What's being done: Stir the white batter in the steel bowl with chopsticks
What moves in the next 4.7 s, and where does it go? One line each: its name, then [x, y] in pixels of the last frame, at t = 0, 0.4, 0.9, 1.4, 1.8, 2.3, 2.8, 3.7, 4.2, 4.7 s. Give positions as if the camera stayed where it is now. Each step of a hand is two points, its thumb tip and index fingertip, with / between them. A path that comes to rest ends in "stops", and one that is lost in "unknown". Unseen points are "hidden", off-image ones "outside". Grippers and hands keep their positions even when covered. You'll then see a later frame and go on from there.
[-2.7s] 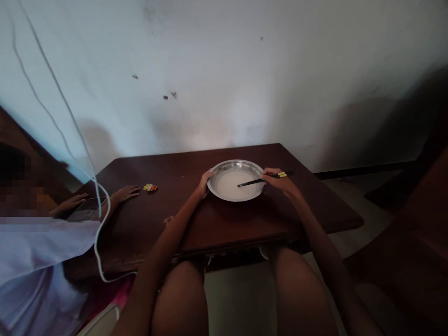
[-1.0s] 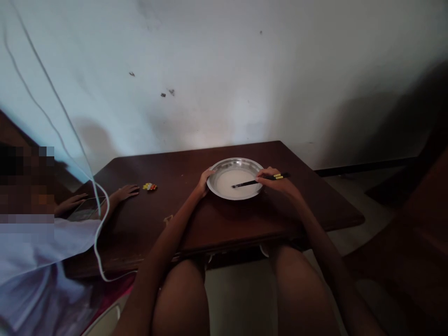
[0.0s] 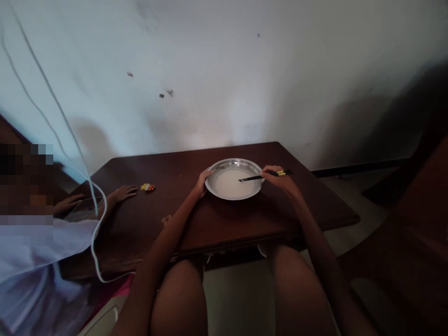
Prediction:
black chopsticks with yellow bands: [266, 175] [255, 183] [262, 182] [267, 177] [263, 177] [260, 179] [255, 179] [269, 179] [271, 175] [260, 179]
right hand: [259, 174]/[261, 178] [251, 182]/[251, 184] [257, 180]/[258, 183] [260, 175]/[263, 180] [256, 176]/[258, 179] [254, 178]/[255, 181] [251, 179]/[250, 181] [261, 177]/[263, 181] [264, 172]/[265, 176] [255, 177]/[255, 179]

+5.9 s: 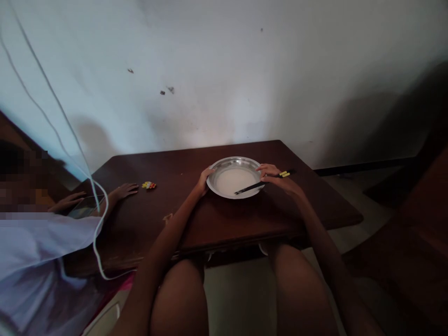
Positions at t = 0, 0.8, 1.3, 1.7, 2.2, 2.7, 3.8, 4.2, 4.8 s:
right hand: [259, 180]/[262, 183] [264, 172]/[265, 175] [264, 172]/[264, 175] [263, 173]/[264, 176] [262, 173]/[262, 176] [255, 174]/[253, 177] [256, 174]/[256, 177] [252, 179]/[253, 182] [258, 174]/[259, 179]

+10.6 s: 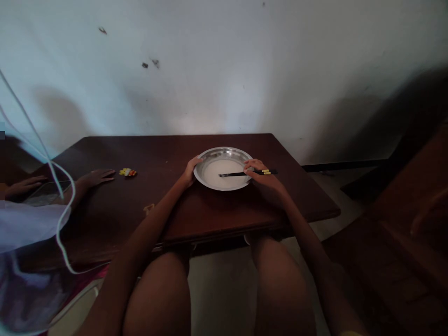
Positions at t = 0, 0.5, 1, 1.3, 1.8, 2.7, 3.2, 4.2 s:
black chopsticks with yellow bands: [249, 174] [247, 176] [250, 175] [256, 169] [248, 172] [253, 174] [255, 172] [256, 171]
right hand: [244, 171]/[244, 173] [243, 173]/[243, 175] [245, 172]/[245, 175] [251, 166]/[250, 169] [245, 169]/[243, 172] [247, 170]/[245, 176] [249, 168]/[248, 173] [252, 167]/[250, 173]

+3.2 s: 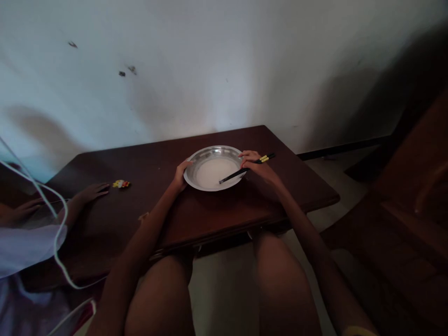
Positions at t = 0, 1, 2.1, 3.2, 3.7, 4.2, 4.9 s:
black chopsticks with yellow bands: [247, 168] [248, 167] [246, 171] [239, 173] [248, 167] [251, 162] [248, 167]
right hand: [241, 165]/[240, 170] [244, 164]/[242, 169] [239, 167]/[240, 173] [233, 170]/[235, 173] [240, 161]/[242, 168] [245, 156]/[245, 164] [239, 162]/[240, 169]

